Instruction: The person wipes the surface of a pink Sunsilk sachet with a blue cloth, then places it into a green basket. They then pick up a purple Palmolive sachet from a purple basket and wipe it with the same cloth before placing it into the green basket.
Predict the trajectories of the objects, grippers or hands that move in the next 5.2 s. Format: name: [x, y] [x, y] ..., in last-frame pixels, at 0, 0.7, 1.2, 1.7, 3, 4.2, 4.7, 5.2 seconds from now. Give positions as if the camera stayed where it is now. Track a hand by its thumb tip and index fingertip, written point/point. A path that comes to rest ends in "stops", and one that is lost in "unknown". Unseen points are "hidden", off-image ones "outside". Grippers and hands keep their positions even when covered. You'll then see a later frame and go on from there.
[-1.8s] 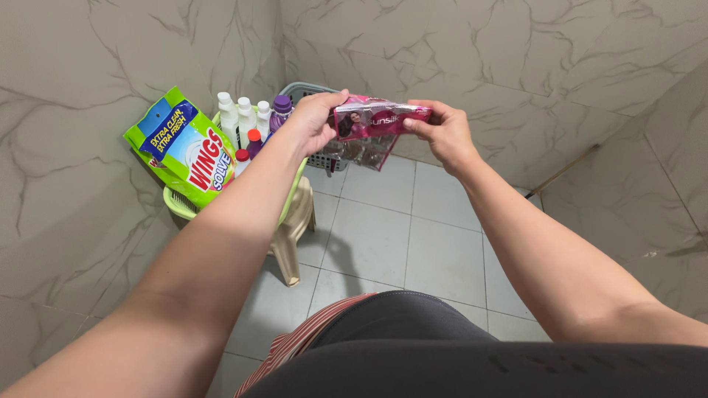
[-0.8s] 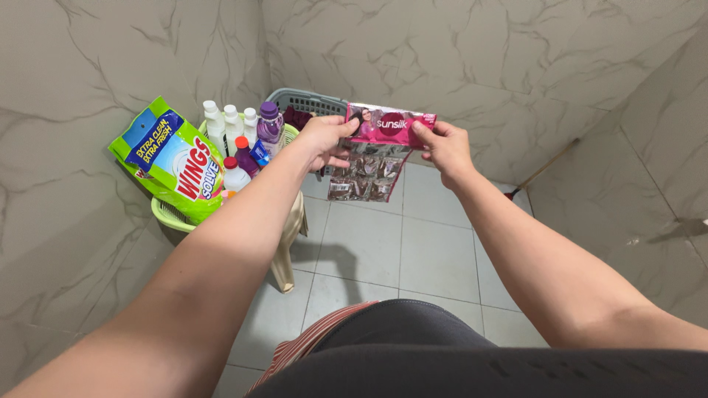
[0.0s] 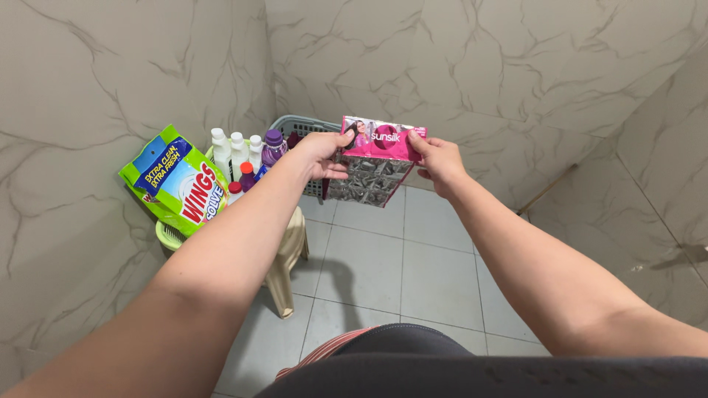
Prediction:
pink Sunsilk sachet strip: [379, 150] [384, 151] [396, 148] [397, 151] [392, 160] [388, 166] stops
left hand: [353, 133]/[353, 139] [356, 134]/[357, 137] [363, 142]/[361, 124] [365, 144]/[369, 122] [364, 141]/[351, 127] [360, 134]/[358, 150] [350, 126]/[358, 144] [368, 138]/[373, 146]
right hand: [412, 133]/[411, 148] [417, 144]/[410, 150] [429, 143]/[424, 140] [429, 150]/[432, 139] [425, 156]/[422, 148] [419, 156]/[418, 156] [417, 151]/[415, 158] [415, 154]/[412, 158]

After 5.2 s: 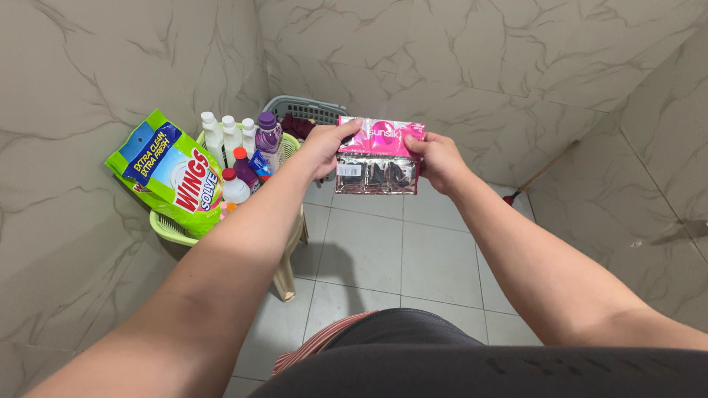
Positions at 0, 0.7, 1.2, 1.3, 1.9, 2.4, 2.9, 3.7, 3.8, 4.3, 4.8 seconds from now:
pink Sunsilk sachet strip: [379, 149] [389, 147] [390, 135] [389, 135] [381, 134] [376, 138] [364, 139] [325, 147] [318, 147] [290, 137] [288, 132]
left hand: [358, 121]/[363, 129] [361, 129]/[345, 155] [355, 129]/[354, 140] [356, 129]/[354, 138] [347, 117]/[332, 109] [337, 114]/[342, 110] [347, 131]/[347, 125] [306, 148]/[308, 140] [299, 148]/[301, 140] [254, 136]/[269, 135] [255, 130]/[261, 128]
right hand: [407, 137]/[404, 140] [422, 128]/[414, 131] [423, 130]/[414, 135] [424, 129]/[412, 135] [421, 123]/[417, 126] [413, 128]/[405, 134] [406, 130]/[390, 134] [347, 148]/[341, 152] [340, 147]/[334, 151] [323, 128]/[313, 133] [316, 114]/[307, 119]

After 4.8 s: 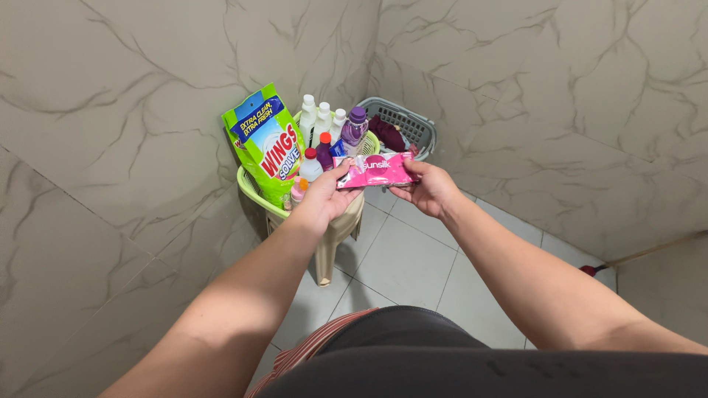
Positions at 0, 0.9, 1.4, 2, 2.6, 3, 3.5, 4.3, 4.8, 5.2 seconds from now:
pink Sunsilk sachet strip: [376, 170] [370, 185] [359, 176] [352, 191] [327, 199] [312, 204] [326, 213] [316, 202] [321, 202] [333, 202]
white Cream Silk sachet pack: [321, 231] [321, 231] [321, 231] [321, 231] [321, 231] [321, 231] hidden hidden hidden [299, 195]
left hand: [347, 161]/[352, 160] [344, 197]/[344, 192] [337, 188]/[336, 183] [340, 206]/[340, 204] [314, 214]/[313, 213] [299, 226]/[298, 215] [310, 234]/[306, 221] [301, 212]/[296, 208] [315, 214]/[313, 209] [308, 212]/[305, 219]
right hand: [408, 161]/[398, 164] [399, 170]/[392, 168] [381, 171]/[375, 175] [363, 193]/[359, 200] [370, 207]/[365, 211] [376, 208]/[371, 212] [376, 214]/[371, 217] [369, 227]/[364, 230] [337, 218]/[338, 226] [336, 212]/[330, 215]

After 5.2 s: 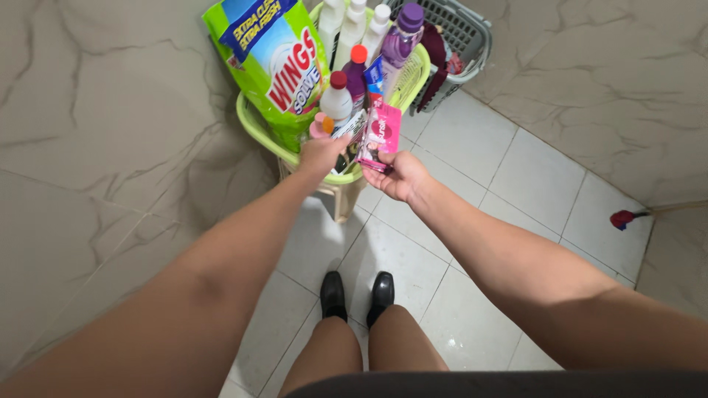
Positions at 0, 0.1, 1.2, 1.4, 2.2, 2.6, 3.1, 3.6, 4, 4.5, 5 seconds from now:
pink Sunsilk sachet strip: [379, 137] [381, 134] [379, 140] [380, 139] [382, 151] [380, 153] [378, 156] [378, 159] [381, 162] [391, 160] [427, 136]
white Cream Silk sachet pack: [348, 138] [348, 141] [338, 136] [338, 139] [336, 149] [336, 150] [334, 160] [332, 152] [330, 163] [332, 156] [316, 155]
left hand: [347, 148]/[341, 154] [321, 160]/[316, 157] [314, 159]/[308, 150] [318, 154]/[306, 137] [330, 141]/[334, 138] [330, 139]/[332, 136] [323, 152]/[327, 138] [327, 169]/[305, 150] [317, 168]/[310, 155] [329, 170]/[313, 162] [411, 145]/[413, 147]
right hand: [382, 152]/[372, 153] [383, 153]/[374, 152] [382, 155]/[373, 153] [382, 156]/[374, 154] [386, 163]/[378, 160] [384, 163]/[377, 161] [381, 166]/[375, 164] [382, 167]/[373, 165] [389, 169]/[380, 168] [400, 167]/[394, 164] [420, 154]/[412, 154]

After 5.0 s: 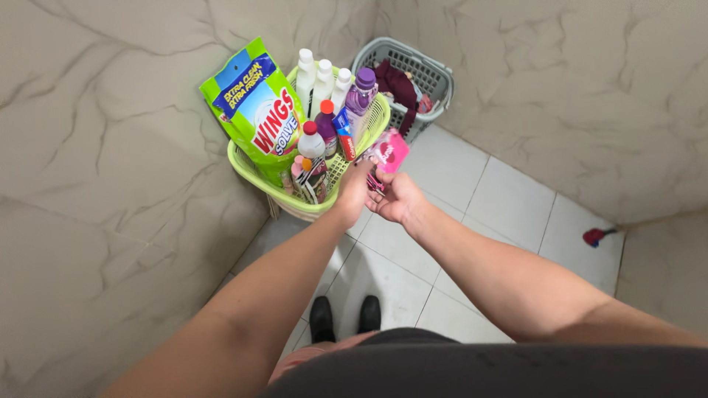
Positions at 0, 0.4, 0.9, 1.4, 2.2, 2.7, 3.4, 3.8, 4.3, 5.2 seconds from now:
pink Sunsilk sachet strip: [384, 156] [369, 157] [317, 157] [311, 164] [307, 179] [308, 181] [310, 182] [311, 183] [312, 185] [314, 189]
left hand: [370, 163]/[374, 166] [363, 148]/[358, 152] [317, 142]/[311, 127] [312, 145]/[316, 143] [310, 169]/[311, 163] [311, 169]/[312, 166] [311, 170]/[314, 168] [313, 175]/[315, 168] [310, 173]/[311, 168] [312, 175]/[313, 174]
right hand: [380, 171]/[373, 173] [384, 179]/[377, 183] [381, 192]/[377, 190] [372, 204]/[369, 201] [370, 208]/[367, 206] [370, 206]/[367, 205] stops

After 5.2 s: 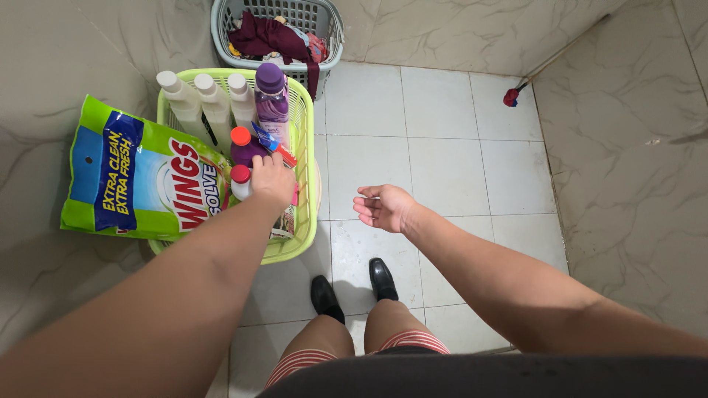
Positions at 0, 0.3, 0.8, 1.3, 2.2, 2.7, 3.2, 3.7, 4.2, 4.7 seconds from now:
left hand: [283, 182]/[281, 178] [292, 188]/[286, 173] [308, 184]/[328, 147] [450, 193]/[493, 161] [666, 389]/outside outside outside outside outside outside
right hand: [365, 192]/[360, 192] [367, 194]/[361, 192] [392, 186]/[385, 183] [527, 252]/[519, 247] outside outside outside outside outside outside

